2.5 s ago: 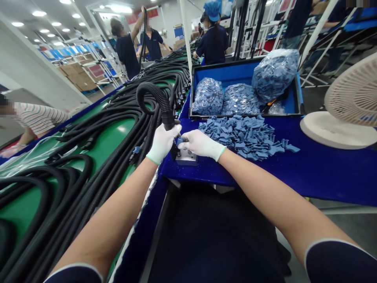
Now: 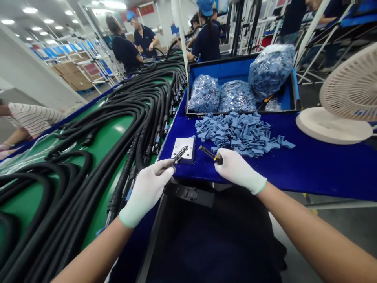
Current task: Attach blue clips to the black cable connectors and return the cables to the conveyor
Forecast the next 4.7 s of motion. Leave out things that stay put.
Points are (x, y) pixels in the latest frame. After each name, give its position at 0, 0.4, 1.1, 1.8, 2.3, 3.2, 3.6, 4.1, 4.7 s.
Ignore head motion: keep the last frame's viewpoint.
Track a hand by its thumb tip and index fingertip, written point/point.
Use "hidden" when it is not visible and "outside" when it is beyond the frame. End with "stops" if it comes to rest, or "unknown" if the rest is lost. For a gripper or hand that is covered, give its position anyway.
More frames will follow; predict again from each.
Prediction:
black corrugated hose with connector: (140, 145) (145, 138) (148, 137) (150, 135) (154, 126) (158, 136) (156, 130) (143, 85) (152, 88)
yellow and black pliers: (212, 156) (193, 164) (193, 166) (192, 166) (209, 156) (220, 161) stops
small blue plastic clip: hidden hidden hidden hidden hidden hidden hidden (239, 142) (195, 143)
left hand: (175, 167)/(176, 160) (176, 158)/(177, 152) (176, 160)/(176, 156) (180, 152)/(181, 145) (187, 142)/(181, 133) (203, 168)/(206, 141) (195, 166)/(199, 170) (173, 120)/(171, 118) (177, 123)/(175, 122)
right hand: (219, 163)/(218, 163) (194, 179)/(184, 179) (203, 174)/(186, 172) (195, 171)/(193, 169) (215, 167)/(208, 156) (206, 176)/(204, 158) (212, 175)/(215, 156) (240, 150)/(238, 150) (195, 147)/(190, 146)

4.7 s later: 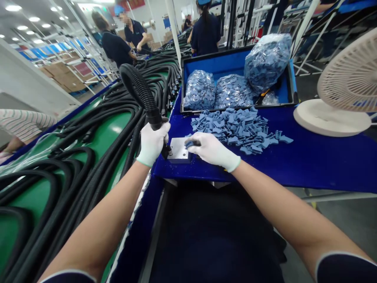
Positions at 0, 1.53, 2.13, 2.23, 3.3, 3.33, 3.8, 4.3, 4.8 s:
black corrugated hose with connector: (140, 88) (104, 188) hidden hidden hidden hidden hidden hidden hidden
black corrugated hose with connector: hidden hidden (80, 159) (96, 173) (123, 148) (123, 148) (123, 147) (129, 144) (131, 140)
yellow and black pliers: (217, 161) (217, 161) (217, 161) (217, 161) (184, 160) (184, 160) (186, 160) (186, 159) (199, 158)
small blue plastic clip: (190, 144) (85, 244) hidden hidden hidden hidden hidden hidden hidden
right hand: (190, 148)/(185, 146) (165, 162)/(163, 162) (170, 215)/(156, 202) (180, 214)/(170, 203) (199, 175)/(178, 173) (199, 175)/(179, 174) (200, 173)/(192, 171) (196, 169)/(195, 170) (204, 175)/(201, 155)

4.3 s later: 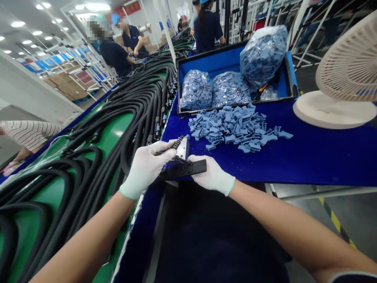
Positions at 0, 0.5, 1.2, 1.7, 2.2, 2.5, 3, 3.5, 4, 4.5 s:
black corrugated hose with connector: (125, 151) (126, 146) (131, 149) (125, 165) (113, 101) (127, 97) (130, 94) (128, 92) (102, 205) hidden
yellow and black pliers: (184, 161) (196, 161) (212, 160) stops
small blue plastic clip: hidden hidden hidden hidden hidden (207, 144) (158, 146) (154, 151) outside outside
left hand: (176, 151)/(177, 144) (180, 150)/(181, 141) (195, 170)/(191, 136) (157, 164)/(163, 162) (155, 124)/(153, 121) (161, 127)/(160, 125) (163, 130)/(162, 125) (161, 129)/(158, 126) (86, 240)/(88, 234) (26, 229)/(25, 223)
right hand: (192, 172)/(192, 173) (199, 178)/(196, 157) (198, 180)/(196, 163) (196, 190)/(189, 175) (220, 146)/(223, 147) (218, 143)/(218, 142) (162, 151)/(171, 151) (162, 153)/(171, 153) (170, 155)/(170, 154) (140, 200)/(134, 191)

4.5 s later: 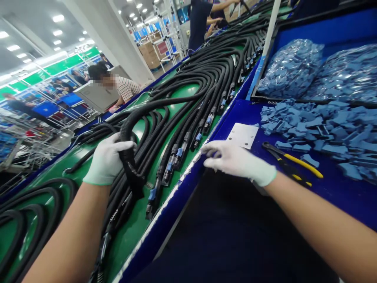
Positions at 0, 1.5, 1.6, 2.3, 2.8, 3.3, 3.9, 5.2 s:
black corrugated hose with connector: (130, 122) (198, 118) (198, 117) (205, 111) (209, 112) (210, 109) (215, 117) (235, 24)
yellow and black pliers: (290, 164) (281, 149) (276, 147) (267, 147) (262, 145) (284, 142) (293, 163) (293, 163)
left hand: (134, 143)/(132, 139) (251, 141)/(247, 137) (250, 138)/(246, 134) (261, 134)/(258, 130) (273, 126)/(267, 121) (279, 122)/(276, 118) (280, 159)/(297, 141) (255, 90)/(250, 87)
right hand: (206, 161)/(199, 151) (294, 164)/(290, 163) (293, 168)/(284, 165) (285, 166)/(277, 164) (275, 158)/(275, 159) (287, 164)/(285, 148) (289, 174)/(289, 149) (324, 154)/(310, 151)

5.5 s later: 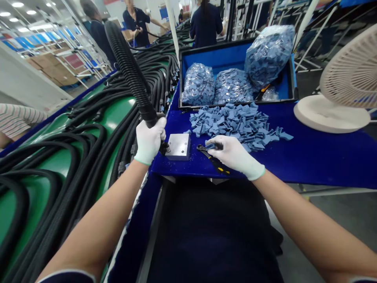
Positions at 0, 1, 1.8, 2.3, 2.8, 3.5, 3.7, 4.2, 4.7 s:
black corrugated hose with connector: (130, 71) (55, 121) (101, 187) hidden hidden hidden hidden hidden hidden
black corrugated hose with connector: hidden hidden (50, 152) (115, 142) (128, 130) (130, 128) (130, 127) (135, 125) (140, 125)
yellow and black pliers: (214, 160) (214, 160) (214, 160) (214, 160) (205, 153) (189, 150) (190, 151) (196, 148) (200, 153)
small blue plastic clip: (210, 146) (87, 214) (74, 268) hidden hidden hidden hidden hidden hidden
left hand: (167, 119)/(166, 117) (77, 164)/(70, 150) (63, 194)/(68, 187) (161, 185)/(170, 185) (174, 152)/(174, 148) (179, 150)/(181, 145) (180, 148)/(181, 141) (189, 130)/(191, 126) (195, 135)/(195, 130)
right hand: (209, 149)/(204, 144) (167, 148)/(169, 148) (130, 206)/(120, 187) (185, 189)/(183, 195) (214, 162)/(213, 162) (206, 167)/(191, 162) (205, 166)/(197, 166) (206, 160)/(202, 159) (207, 168)/(204, 165)

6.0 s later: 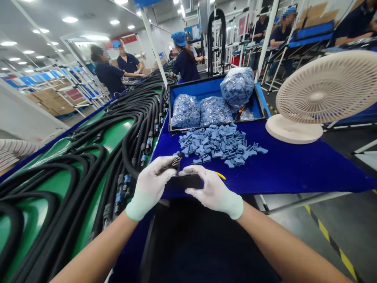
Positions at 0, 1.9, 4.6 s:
right hand: (188, 190)/(184, 172) (201, 163)/(198, 159) (132, 247)/(126, 221)

